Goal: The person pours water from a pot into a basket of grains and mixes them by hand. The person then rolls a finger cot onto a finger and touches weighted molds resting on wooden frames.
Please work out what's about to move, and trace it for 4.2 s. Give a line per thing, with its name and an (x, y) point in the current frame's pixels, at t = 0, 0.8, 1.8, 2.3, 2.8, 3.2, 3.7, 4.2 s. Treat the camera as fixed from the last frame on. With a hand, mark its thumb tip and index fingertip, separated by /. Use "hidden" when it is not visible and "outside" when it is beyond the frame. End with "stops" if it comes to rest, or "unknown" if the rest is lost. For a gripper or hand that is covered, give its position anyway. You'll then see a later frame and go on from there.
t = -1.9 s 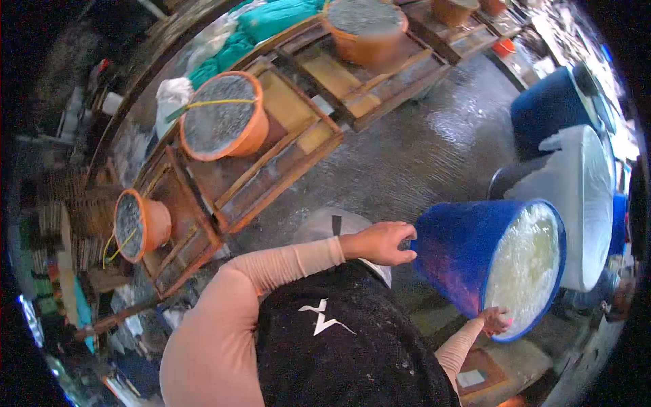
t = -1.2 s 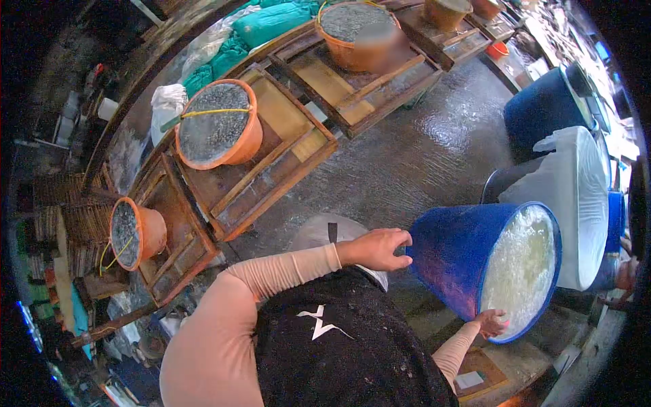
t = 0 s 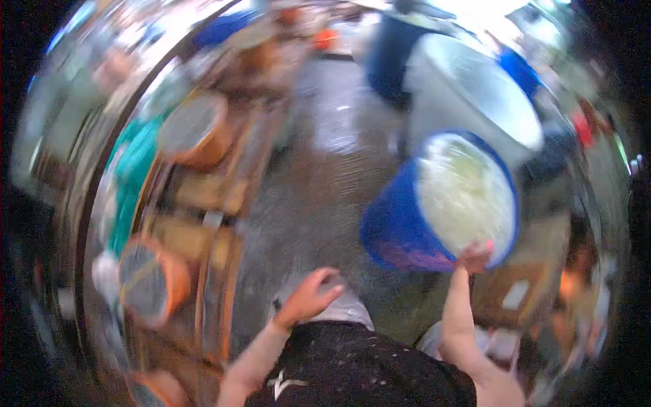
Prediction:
left hand: (341, 288)/(336, 272) (352, 289)/(351, 277) (346, 289)/(340, 273) (344, 288)/(341, 271) (346, 288)/(342, 272) (350, 287)/(345, 272) (347, 287)/(343, 272) (344, 286)/(339, 271)

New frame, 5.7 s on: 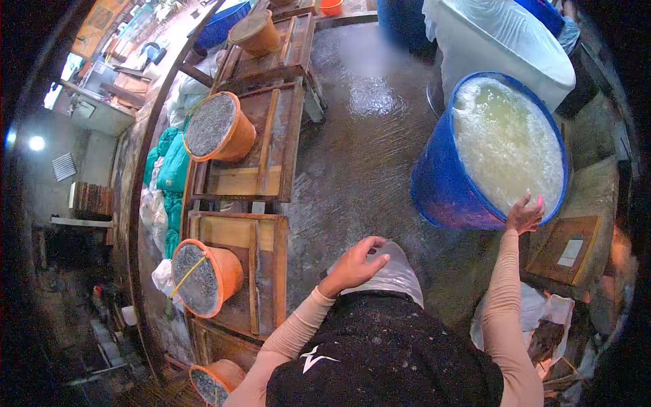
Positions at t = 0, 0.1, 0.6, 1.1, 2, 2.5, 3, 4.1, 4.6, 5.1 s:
left hand: (387, 255)/(383, 240) (388, 255)/(383, 240) (386, 255)/(382, 240) (385, 254)/(380, 238) (294, 344)/(290, 341) (321, 339)/(316, 334) (327, 333)/(321, 329) (315, 294)/(308, 284) (347, 261)/(346, 254) (390, 250)/(392, 243)

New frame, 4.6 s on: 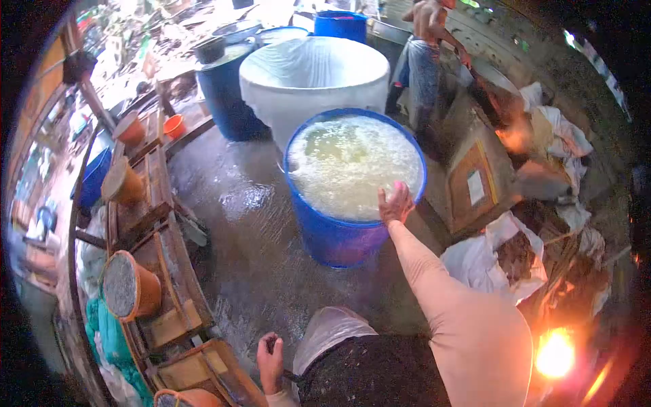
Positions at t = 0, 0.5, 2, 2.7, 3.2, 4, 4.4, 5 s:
left hand: (276, 341)/(273, 336) (298, 312)/(297, 306) (245, 245)/(243, 245) (208, 154)/(207, 158) (177, 112)/(175, 116) (177, 75)/(178, 76) (171, 79)/(172, 80) (146, 88)/(146, 89)
right hand: (380, 191)/(397, 182) (385, 190)/(401, 183) (384, 186)/(396, 180) (208, 109)/(205, 109) (184, 92)/(183, 97) (178, 77)/(181, 79) (172, 76)/(173, 80) (149, 86)/(150, 88)

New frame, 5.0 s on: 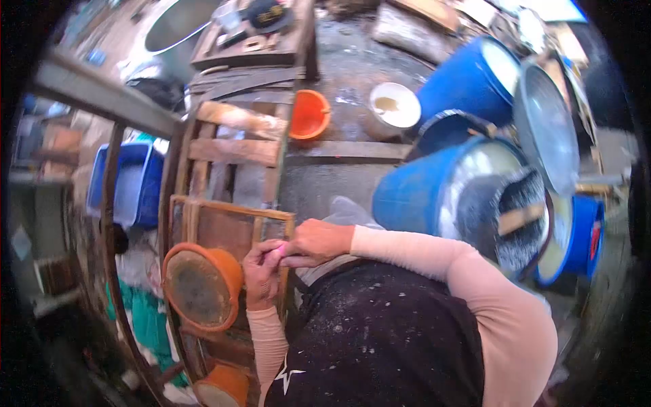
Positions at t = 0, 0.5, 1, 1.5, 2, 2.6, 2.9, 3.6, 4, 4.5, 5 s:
left hand: (279, 250)/(278, 242) (258, 153)/(256, 146) (244, 159)/(239, 159) (274, 186)/(274, 187) (241, 188)/(231, 193) (240, 173)/(232, 176) (247, 175)/(244, 177) (255, 174)/(255, 175) (259, 181)/(260, 182) (265, 172)/(270, 171) (269, 166)/(272, 165)
right hand: (292, 262)/(293, 254) (270, 159)/(269, 154) (262, 161)/(255, 158) (285, 174)/(280, 174) (246, 166)/(217, 177) (257, 167)/(239, 171) (265, 167)/(252, 170) (270, 167)/(265, 166) (273, 164)/(265, 164) (273, 162)/(274, 159) (273, 161)/(277, 156)

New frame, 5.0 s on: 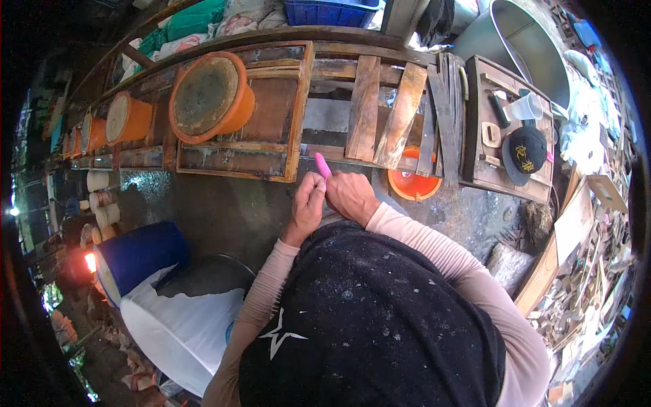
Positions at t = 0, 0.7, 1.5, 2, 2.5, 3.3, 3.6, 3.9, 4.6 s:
left hand: (321, 184)/(322, 188) (305, 166)/(305, 158) (312, 162)/(316, 159) (284, 216)/(286, 217) (291, 197)/(293, 198) (287, 222)/(288, 222) (290, 208)/(292, 209) (287, 209)/(289, 210) (285, 216)/(284, 217)
right hand: (330, 184)/(337, 185) (328, 161)/(321, 152) (346, 147)/(342, 155) (417, 194)/(417, 202) (394, 175)/(395, 189) (392, 191)/(401, 182) (396, 177)/(402, 185) (396, 168)/(396, 175) (403, 191)/(399, 205)

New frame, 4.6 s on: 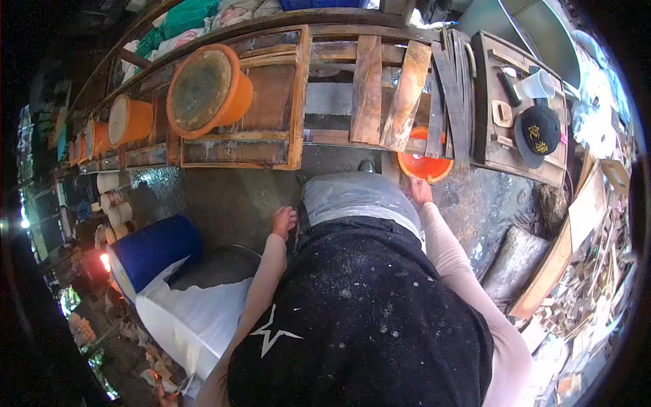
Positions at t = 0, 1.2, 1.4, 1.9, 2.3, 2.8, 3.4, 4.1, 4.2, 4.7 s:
right hand: (412, 174)/(409, 188) (409, 173)/(409, 176) (408, 174)/(408, 177) (409, 175)/(408, 177) (404, 175)/(404, 176) (395, 162)/(394, 165) (406, 170)/(405, 171) stops

